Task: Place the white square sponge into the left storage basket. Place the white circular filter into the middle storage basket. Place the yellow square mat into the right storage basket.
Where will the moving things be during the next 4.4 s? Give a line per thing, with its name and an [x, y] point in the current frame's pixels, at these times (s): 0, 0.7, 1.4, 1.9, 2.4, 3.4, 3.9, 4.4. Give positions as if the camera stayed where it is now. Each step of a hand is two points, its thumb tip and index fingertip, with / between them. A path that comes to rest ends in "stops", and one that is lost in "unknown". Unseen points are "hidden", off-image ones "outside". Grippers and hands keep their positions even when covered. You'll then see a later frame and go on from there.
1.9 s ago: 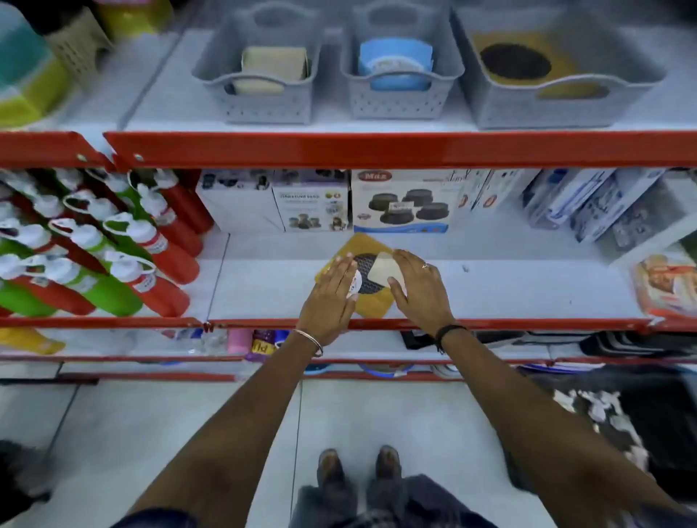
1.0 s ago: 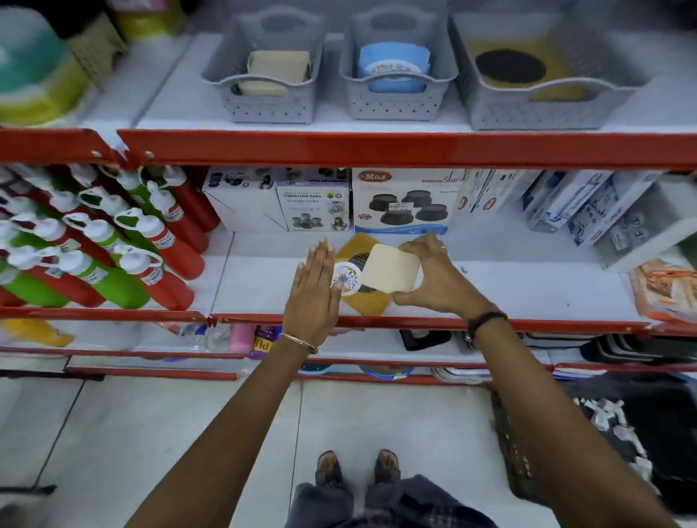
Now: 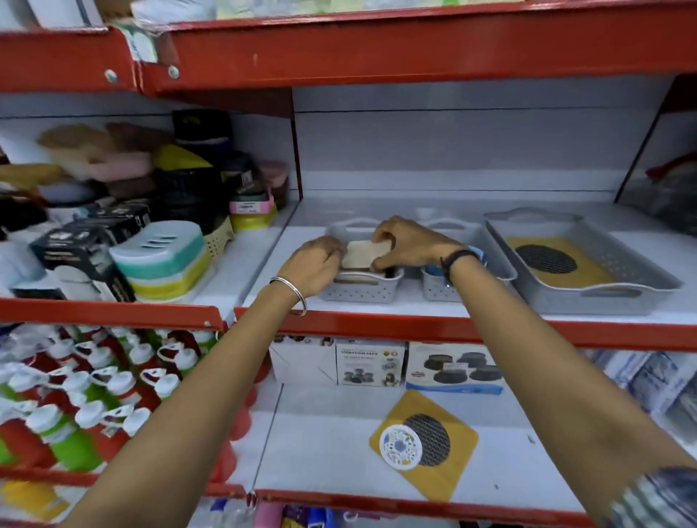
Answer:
white circular filter: [400, 446] [400, 446] [397, 445] [436, 452] [510, 375] [454, 262] stops
left hand: [336, 253]/[344, 255] [379, 348]/[392, 336] [378, 470]/[374, 438] [403, 472]/[393, 433] [465, 384]/[449, 325] [442, 255]/[434, 267] [451, 370]/[457, 365] [395, 452]/[381, 426]
right hand: [370, 267]/[373, 242] [419, 320]/[416, 306] [391, 470]/[402, 430] [432, 480]/[439, 437] [519, 419]/[505, 357] [459, 253]/[468, 265] [497, 360]/[493, 365] [457, 476]/[464, 469]

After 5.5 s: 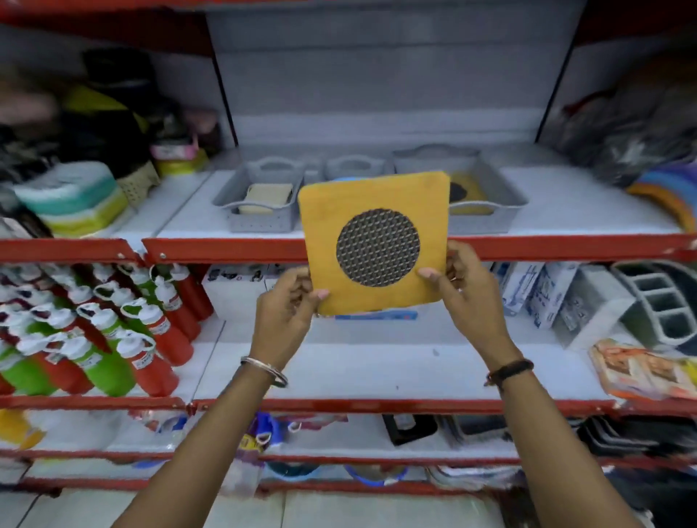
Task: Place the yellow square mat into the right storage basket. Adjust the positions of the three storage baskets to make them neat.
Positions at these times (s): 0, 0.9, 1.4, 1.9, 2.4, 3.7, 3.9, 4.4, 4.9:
yellow square mat with black mesh: [377, 247] [447, 189] stops
small gray basket with cream sponges: [261, 199] [261, 199] [261, 199] [261, 199] [261, 199] [262, 200] [261, 199] [253, 195] [248, 202]
small gray basket with blue filters: [354, 170] [354, 170] [354, 170] [353, 194] [352, 195] [354, 191] [354, 191] [350, 195] [353, 204]
left hand: [325, 290]/[320, 276] [429, 202]/[433, 201] [402, 164]/[412, 163] [347, 205]/[342, 190] [331, 179]/[333, 174] [245, 169]/[245, 168] [245, 172]/[244, 174] [259, 176]/[259, 184] [243, 213]/[254, 226]
right hand: [423, 268]/[431, 249] [466, 207]/[469, 193] [441, 159]/[446, 152] [364, 201]/[361, 162] [381, 179]/[376, 168] [287, 178]/[286, 158] [276, 202]/[282, 167] [302, 174]/[318, 162] [340, 219]/[343, 222]

